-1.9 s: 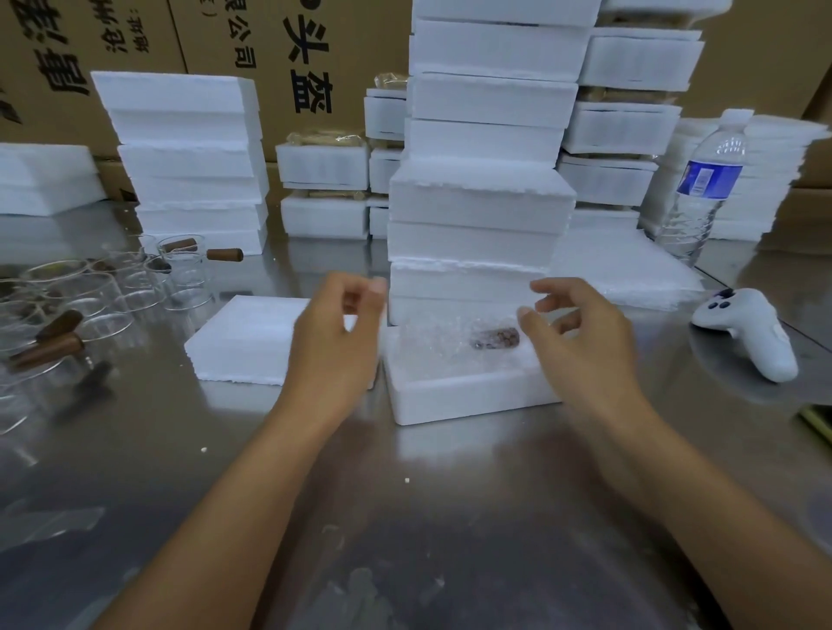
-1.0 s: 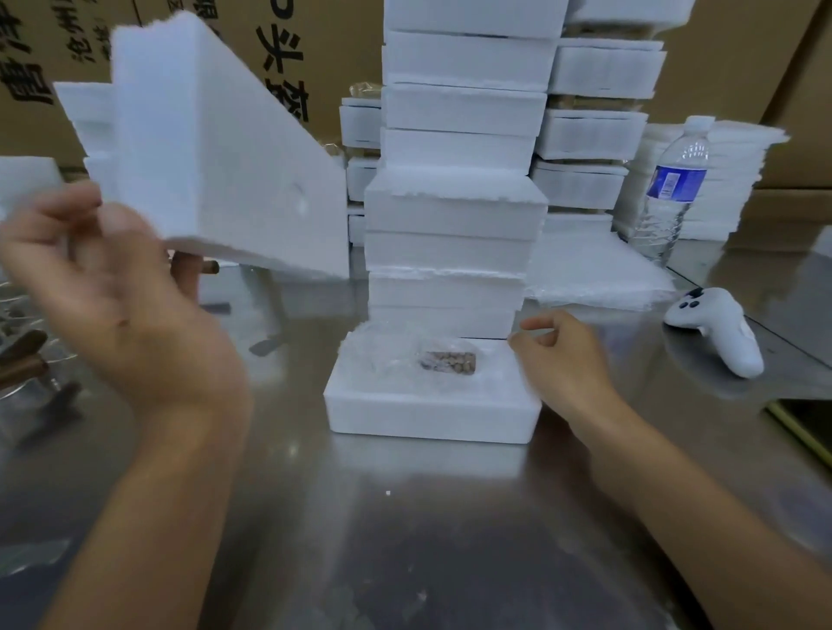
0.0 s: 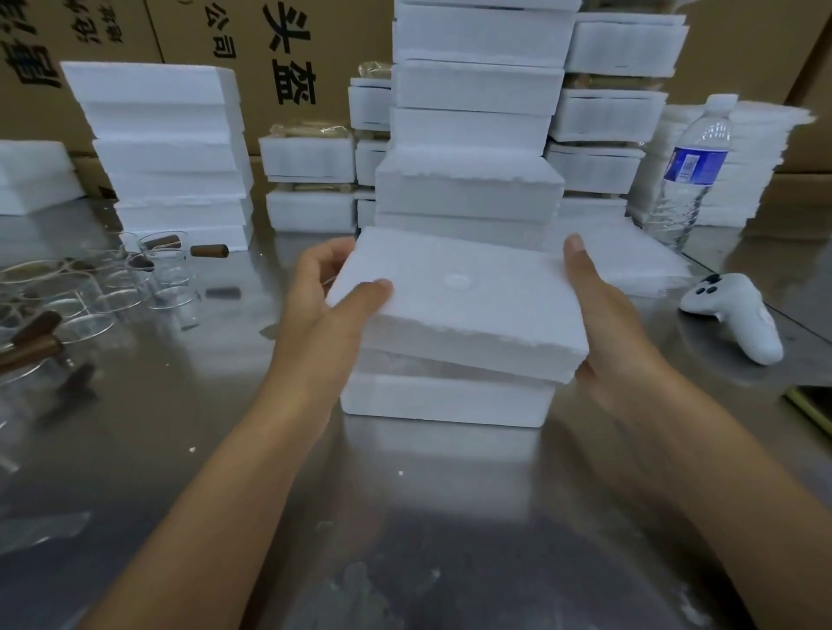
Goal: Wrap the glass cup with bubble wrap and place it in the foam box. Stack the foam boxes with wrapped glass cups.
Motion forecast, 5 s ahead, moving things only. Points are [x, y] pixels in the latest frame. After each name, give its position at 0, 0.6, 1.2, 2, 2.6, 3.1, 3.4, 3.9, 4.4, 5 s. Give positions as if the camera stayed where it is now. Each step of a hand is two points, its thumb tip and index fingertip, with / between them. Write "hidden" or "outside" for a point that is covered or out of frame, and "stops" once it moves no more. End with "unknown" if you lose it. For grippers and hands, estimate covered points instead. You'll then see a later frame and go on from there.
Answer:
white foam box lid: [462, 301] [448, 313] [444, 325] [447, 329] [413, 283] [434, 289] [421, 290] [464, 204] [510, 63] [480, 90]
white foam box base: [446, 391] [446, 391] [438, 399] [441, 400] [418, 348] [437, 362] [424, 360] [456, 290] [501, 140] [475, 150]
left hand: [381, 274]/[367, 242] [362, 286]/[349, 264] [364, 298]/[362, 284] [364, 295]/[369, 310] [321, 261]/[336, 257] [358, 285]/[373, 280] [349, 284]/[360, 278] [241, 200]/[329, 192] [371, 281]/[393, 264] [369, 288]/[400, 274]
right hand: [560, 235]/[517, 273] [540, 247]/[536, 306] [521, 283]/[515, 324] [520, 298]/[512, 331] [527, 268]/[512, 240] [540, 252]/[516, 283] [526, 276]/[481, 273] [569, 229]/[548, 181] [579, 10]/[594, 36] [536, 44]/[540, 78]

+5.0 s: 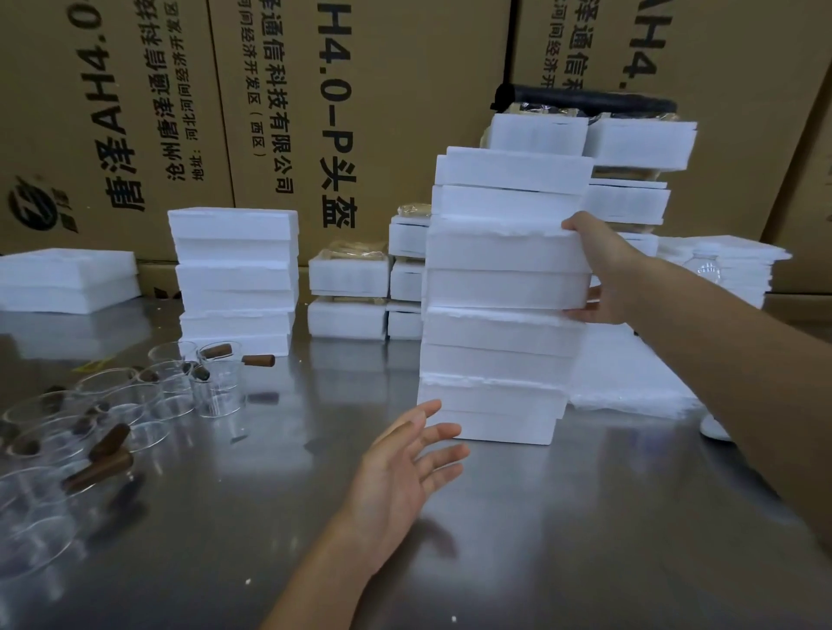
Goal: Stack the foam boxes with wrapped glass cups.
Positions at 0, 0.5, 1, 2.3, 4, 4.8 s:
white foam box lid: [233, 223] [233, 223] [233, 223] hidden hidden [510, 442]
white foam box base: [235, 252] [235, 252] [235, 252] hidden hidden [498, 497]
left hand: [425, 422]/[445, 403] [479, 450]/[471, 452] unknown
right hand: [556, 226]/[561, 249] [464, 237]/[491, 196] unknown

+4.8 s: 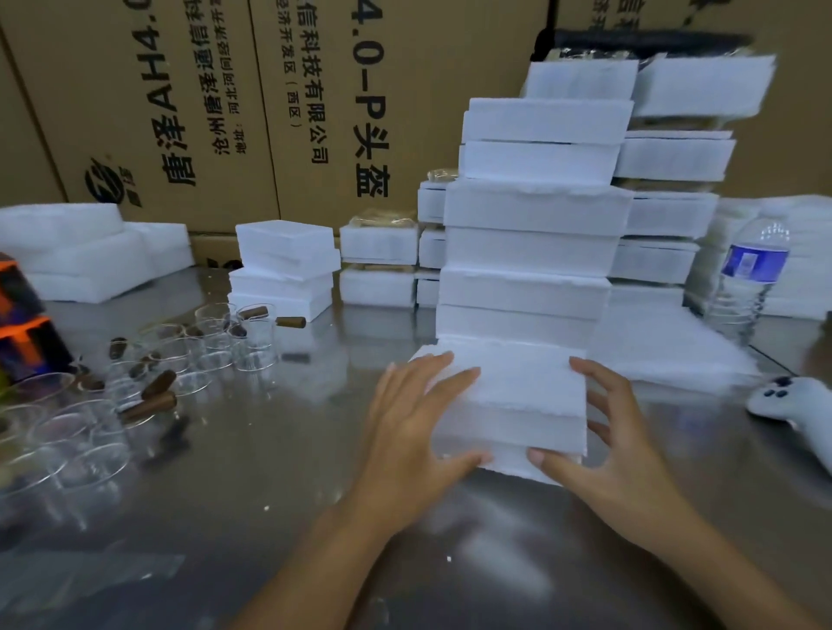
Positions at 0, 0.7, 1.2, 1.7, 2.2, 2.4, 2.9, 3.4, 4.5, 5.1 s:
white foam box lid: [501, 390] [313, 361] [328, 408] [343, 390] stops
white foam box base: [501, 452] [489, 433] [505, 442] [512, 438] stops
glass cup with wooden handle: [254, 343] [254, 343] [254, 343] [254, 343] [255, 343] [282, 327] [444, 290] [534, 395] [461, 346] [474, 353]
left hand: [490, 448]/[476, 366] [344, 357]/[324, 368] [354, 398]/[272, 417] [299, 329]/[284, 317] [260, 341]/[278, 350] [272, 310]/[290, 326] [427, 284]/[430, 281] [513, 382]/[516, 368] [464, 335]/[477, 323] [477, 337]/[487, 325]
right hand: [523, 456]/[560, 363] [526, 467]/[578, 359] [534, 442]/[578, 367] [549, 423]/[566, 364] [559, 413]/[570, 363] [560, 411]/[575, 357] [551, 397]/[567, 360] [600, 375]/[588, 386] [619, 356]/[621, 336] [616, 350]/[616, 355]

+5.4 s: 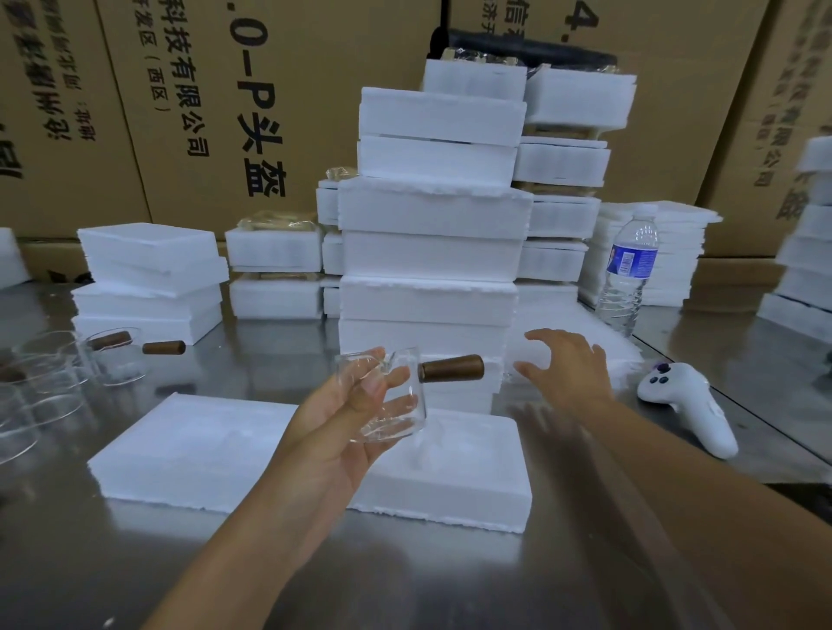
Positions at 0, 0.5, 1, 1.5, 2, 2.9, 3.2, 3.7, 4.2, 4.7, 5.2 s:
glass cup with wooden handle: [385, 394] [382, 383] [345, 378] [257, 341] [353, 403] [517, 310] [530, 301] [481, 326] [467, 363] [441, 381] [423, 408]
clear bubble wrap bag: [572, 333] [574, 336] [535, 254] [423, 446] [403, 483] [400, 466] [400, 473] [394, 439] [363, 453] [351, 515] [341, 521]
left hand: [388, 383]/[398, 352] [382, 377]/[393, 343] [328, 364]/[370, 332] [192, 339]/[292, 304] [349, 408]/[382, 342] [459, 480]/[449, 461] [460, 486]/[448, 499] [380, 388]/[384, 400] [404, 411]/[412, 407] [442, 432]/[426, 424] [401, 403]/[408, 409]
right hand: [518, 357]/[527, 330] [530, 348]/[532, 352] [544, 269]/[525, 277] [384, 514]/[374, 511] [462, 415]/[491, 375] [544, 353]/[535, 352] [548, 352]/[536, 351] [516, 369]/[497, 359] [518, 381]/[503, 381] [487, 409]/[475, 432] [473, 433]/[456, 444]

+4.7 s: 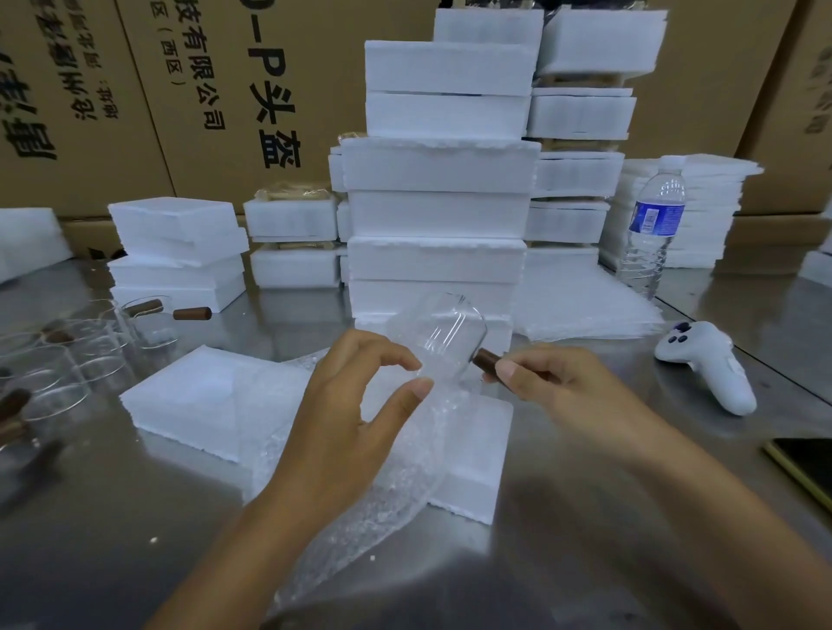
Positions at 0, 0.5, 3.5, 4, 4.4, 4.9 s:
glass cup with wooden handle: [445, 335] [427, 360] [361, 344] [322, 337] [319, 344] [315, 338]
clear bubble wrap bag: [354, 448] [344, 454] [407, 349] [374, 314] [359, 260] [365, 256]
left hand: [440, 378]/[426, 371] [401, 351]/[409, 357] [349, 324]/[376, 297] [289, 316]/[336, 292] [287, 330]/[327, 299] [289, 307]/[328, 280]
right hand: [490, 362]/[478, 383] [476, 384]/[459, 394] [495, 344]/[449, 378] [489, 248]/[475, 274] [451, 96]/[429, 123] [397, 336]/[399, 326]

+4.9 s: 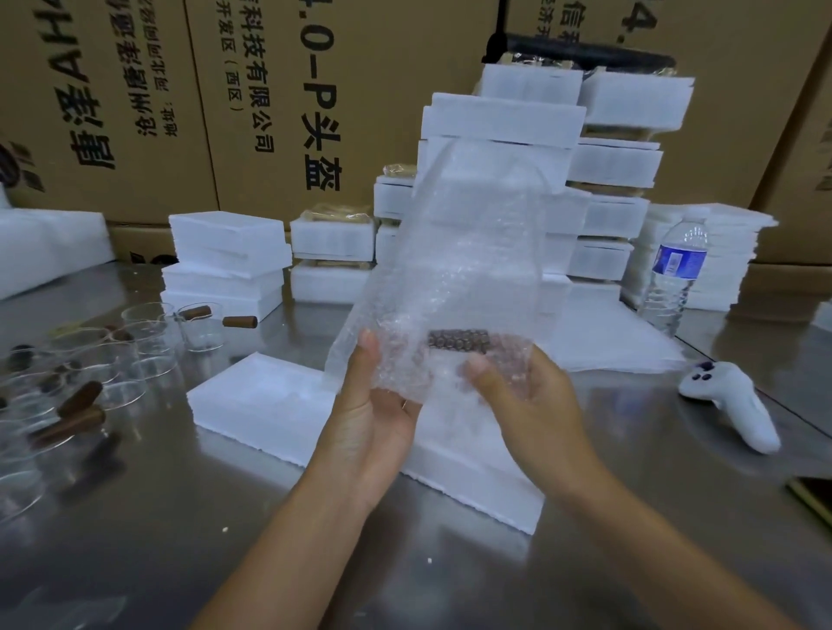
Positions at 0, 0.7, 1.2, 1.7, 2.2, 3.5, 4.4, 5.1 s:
glass cup with wooden handle: [397, 353] [460, 383] [472, 401] [476, 401] [475, 400] [473, 410] [448, 386] [448, 402]
clear bubble wrap bag: [455, 286] [501, 330] [510, 361] [474, 361] [473, 358] [475, 403] [458, 386] [460, 396]
left hand: [383, 324]/[409, 302] [484, 377]/[459, 333] [507, 427]/[489, 357] [528, 433]/[485, 342] [527, 428]/[496, 354] [517, 441]/[495, 384] [459, 372]/[428, 327] [426, 363]/[421, 333]
right hand: [472, 356]/[466, 348] [512, 346]/[502, 361] [528, 350]/[531, 381] [519, 358]/[501, 403] [493, 402]/[501, 344] [507, 390]/[458, 425] [502, 371]/[511, 384] [478, 406]/[494, 417]

